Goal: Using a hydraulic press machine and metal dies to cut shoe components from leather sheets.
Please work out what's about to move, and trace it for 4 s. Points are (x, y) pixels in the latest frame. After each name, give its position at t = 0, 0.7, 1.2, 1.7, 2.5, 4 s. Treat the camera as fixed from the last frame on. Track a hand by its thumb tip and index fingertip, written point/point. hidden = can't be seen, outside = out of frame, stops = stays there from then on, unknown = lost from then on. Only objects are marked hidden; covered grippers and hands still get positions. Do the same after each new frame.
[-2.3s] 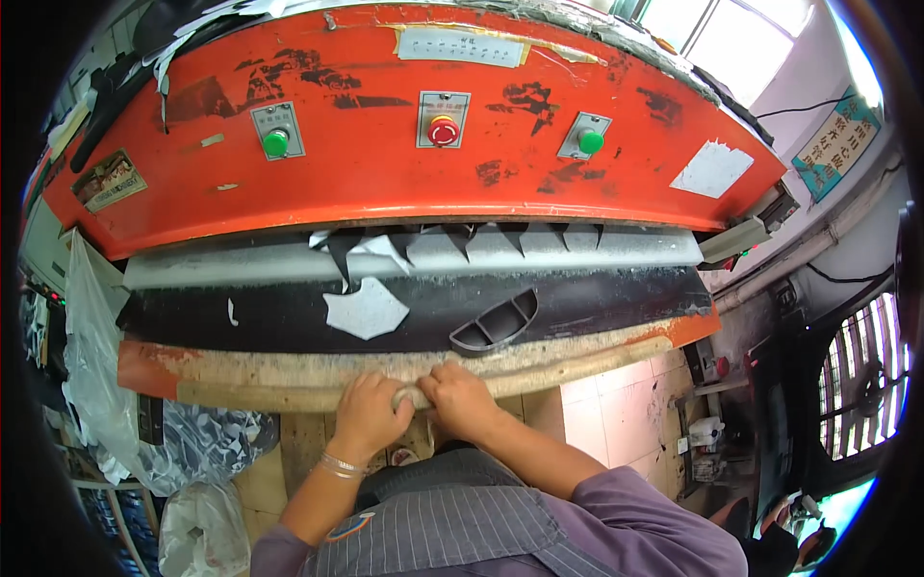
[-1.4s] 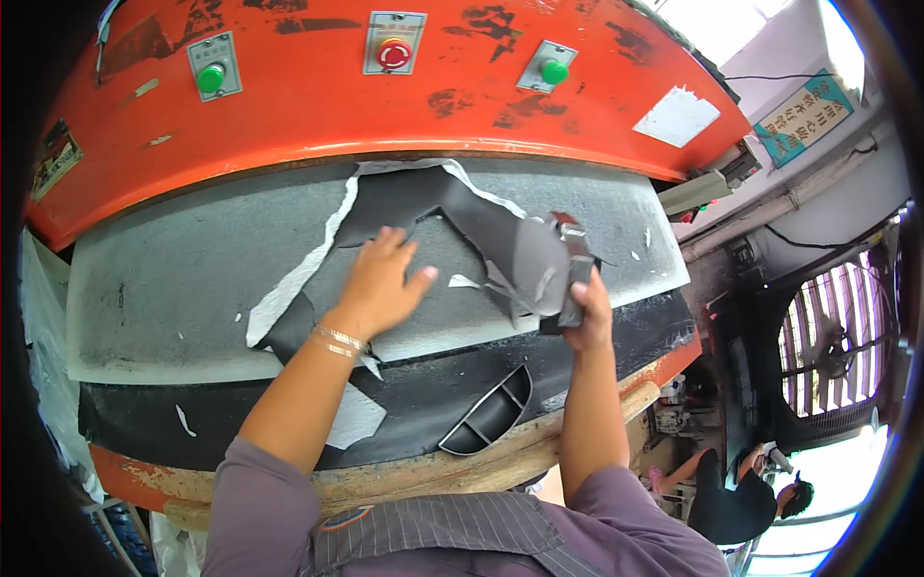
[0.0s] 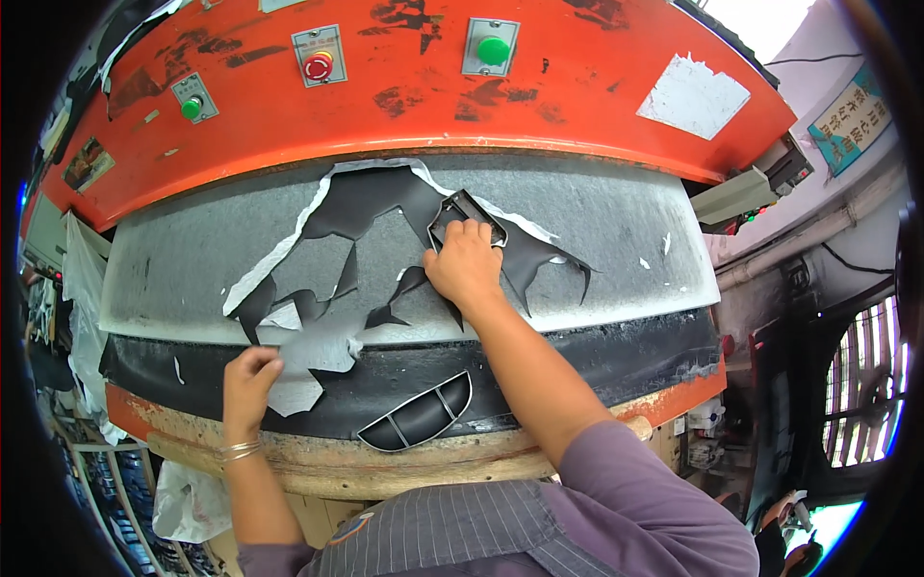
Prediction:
pentagonal metal cutting die: (465, 225) (471, 223) (461, 248) (470, 241) (466, 244) hidden
cut leather piece with pale grey backing: (318, 346) (331, 394) (239, 441) stops
left hand: (273, 357)/(273, 356) (318, 372)/(300, 380) (324, 353)/(308, 322) (424, 293)/(418, 243) (419, 294)/(414, 243) (125, 228)/(138, 226)
right hand: (436, 254)/(458, 239) (438, 251)/(458, 235) (473, 248)/(503, 215) (502, 271)/(505, 245) (502, 270)/(505, 252) (528, 82)/(596, 45)

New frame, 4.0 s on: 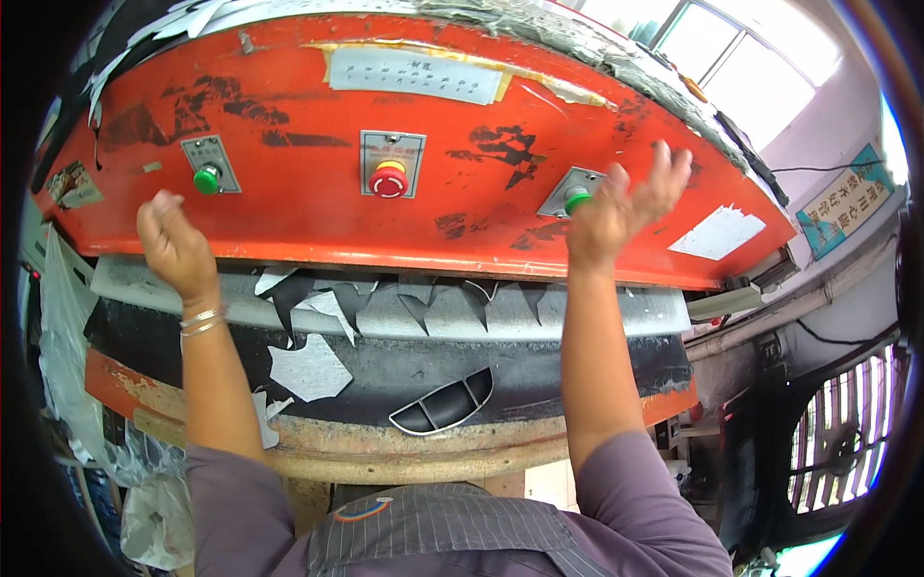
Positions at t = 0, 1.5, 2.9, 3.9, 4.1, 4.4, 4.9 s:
pentagonal metal cutting die: hidden (514, 277) (409, 242) (402, 238) (399, 245) (392, 230) (383, 247)
black leather remnant with cut-out holes: (390, 300) (416, 260) (380, 297) stops
black cut leather piece: hidden hidden (467, 342) (297, 435) stops
left hand: (184, 186)/(194, 190) (452, 335)/(439, 328) (441, 347)/(444, 337) (317, 315)/(307, 263) (350, 279)/(341, 235) (348, 270)/(338, 224) (285, 235)/(281, 217)
right hand: (605, 160)/(652, 142) (516, 297)/(514, 284) (440, 267)/(426, 241) (430, 267)/(455, 214) (429, 271)/(453, 224) (427, 257)/(447, 214) (480, 250)/(495, 229)

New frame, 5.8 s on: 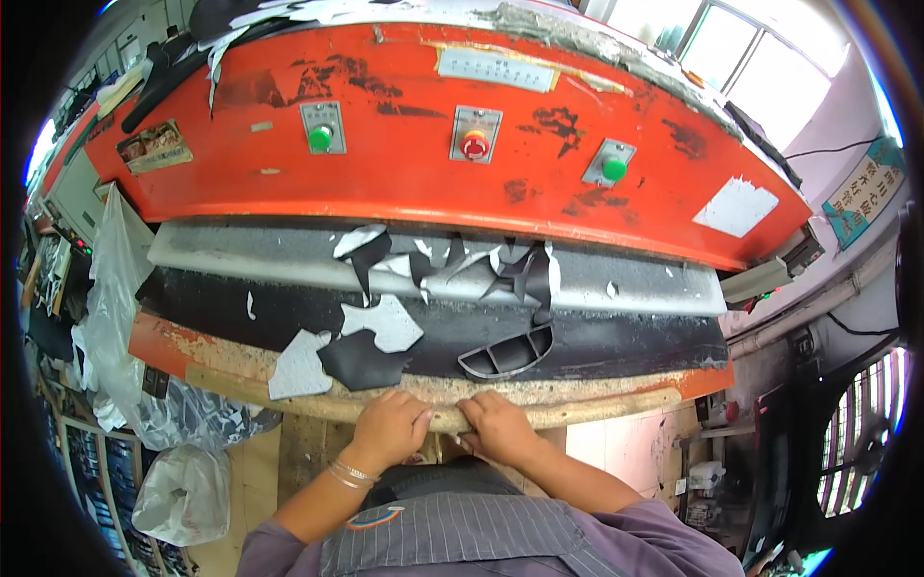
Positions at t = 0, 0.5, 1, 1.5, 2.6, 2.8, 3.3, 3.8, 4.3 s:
pentagonal metal cutting die: (459, 202) (459, 202) (543, 179) (626, 292) hidden hidden hidden hidden hidden
black leather remnant with cut-out holes: (448, 265) (448, 265) (464, 244) (462, 240) (475, 250) (364, 225) (110, 227) (164, 294) hidden
large black leather hide: hidden hidden hidden hidden (286, 6) (286, 6) (286, 6) (268, 14) outside
black cut leather piece: hidden hidden (528, 174) (607, 303) (389, 353) stops
left hand: (432, 418)/(428, 414) (426, 299)/(421, 301) (427, 241)/(424, 221) (600, 306)/(576, 280) (430, 239)/(423, 232) (360, 213)/(367, 203) (100, 235)/(92, 229) (168, 301)/(163, 303) (124, 245)/(130, 237)
right hand: (468, 436)/(463, 405) (483, 288)/(479, 275) (559, 196)/(559, 199) (635, 318)/(629, 312) (529, 285)/(528, 269) (379, 241)/(371, 219) (227, 266)/(206, 225) (244, 44)/(260, 19) outside

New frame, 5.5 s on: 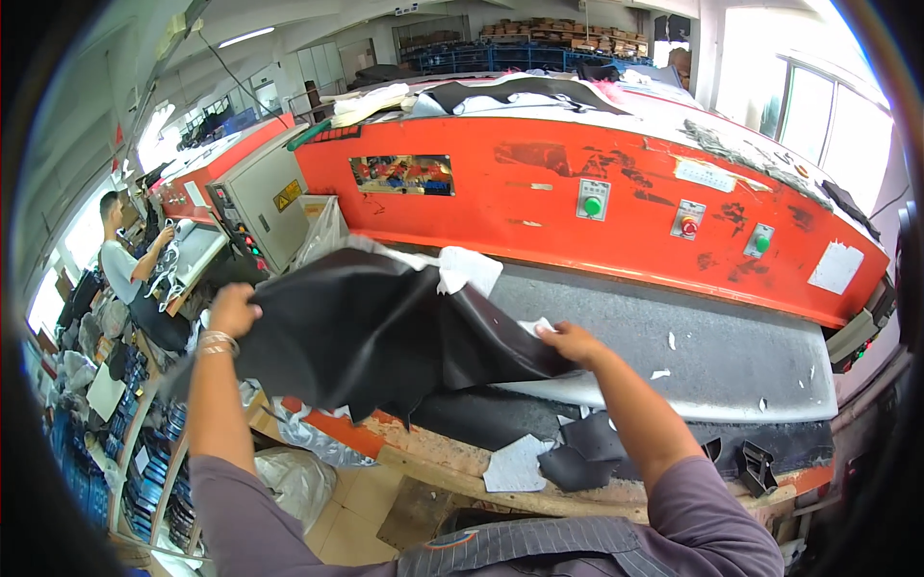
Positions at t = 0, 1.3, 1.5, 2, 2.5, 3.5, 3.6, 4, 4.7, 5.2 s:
large black leather hide: (383, 332) (569, 380) (562, 371) (552, 338) (618, 356) (517, 362) (494, 356) (515, 347) (613, 369) (614, 369)
left hand: (259, 312)/(254, 294) (378, 327)/(364, 308) (369, 303)/(356, 294) (391, 295)/(376, 278) (626, 308)/(614, 286) (321, 426)/(342, 435) (311, 422)/(328, 424) (238, 362)/(246, 370) (299, 367)/(308, 370) (328, 376)/(331, 376)
right hand: (539, 329)/(559, 325) (724, 411)/(746, 407) (725, 399)/(737, 396) (664, 318)/(671, 324) (739, 347)/(744, 355) (757, 375)/(764, 377) (755, 372)/(764, 373) (751, 373)/(759, 375) (767, 450)/(760, 453) (840, 389)/(841, 394)

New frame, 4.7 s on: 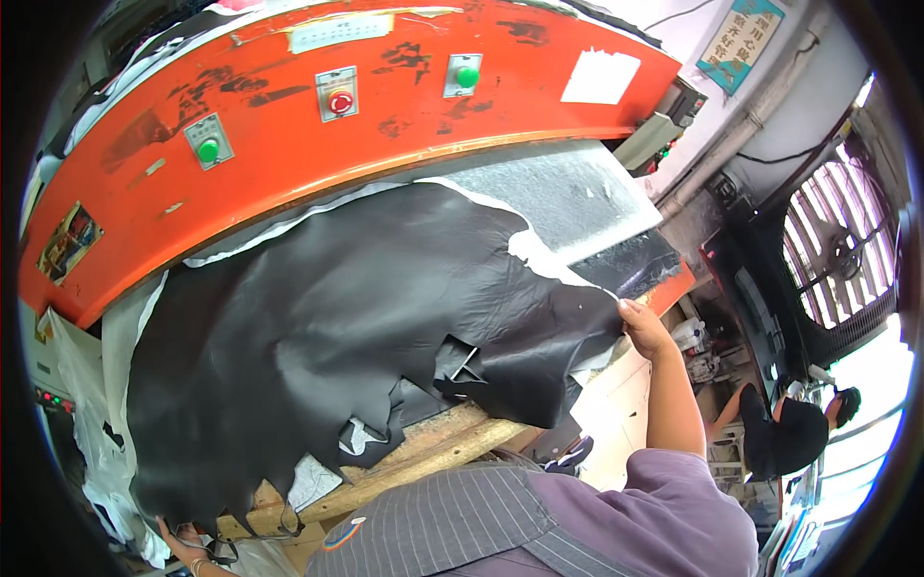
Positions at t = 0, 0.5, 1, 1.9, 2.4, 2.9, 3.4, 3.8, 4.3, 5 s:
large black leather hide: (354, 325) (335, 350) (354, 353) (305, 388) (349, 352) (364, 312) (357, 305) (412, 284) (447, 256) (412, 285)
left hand: (156, 513)/(163, 505) (167, 512)/(170, 507) (239, 543)/(248, 552) (141, 422)/(148, 445) (170, 414)/(170, 425) (123, 408)/(116, 416) (127, 410)/(120, 419) (188, 321)/(178, 333) (205, 289)/(188, 295) (210, 286)/(201, 300)
right hand: (617, 304)/(610, 306) (690, 211)/(694, 215) (638, 272)/(647, 255) unknown

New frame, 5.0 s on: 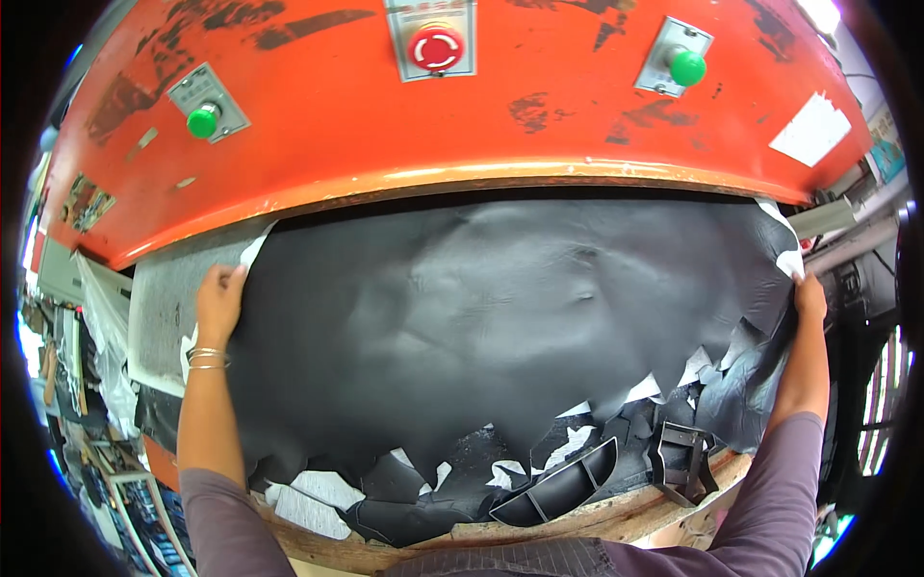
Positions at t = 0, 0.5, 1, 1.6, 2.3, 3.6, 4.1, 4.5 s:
pentagonal metal cutting die: (683, 462) (683, 462) (683, 462) (683, 462) (683, 462) (610, 430) (326, 356) (316, 328)
large black leather hide: (498, 317) (492, 315) (476, 276) (551, 274) (497, 289) (488, 261) stops
left hand: (240, 273)/(230, 284) (229, 292)/(217, 295) (195, 248)/(187, 250) (204, 311)/(180, 322) (246, 323)/(237, 337) (300, 532)/(302, 499) (330, 540)/(330, 511) (261, 487)/(261, 483)
right hand: (794, 273)/(801, 280) (791, 274)/(791, 281) (743, 234)/(755, 240) (795, 276)/(803, 276) (685, 445)/(706, 391) (634, 417)/(642, 404) (318, 325)/(315, 321) (348, 393)/(349, 342)

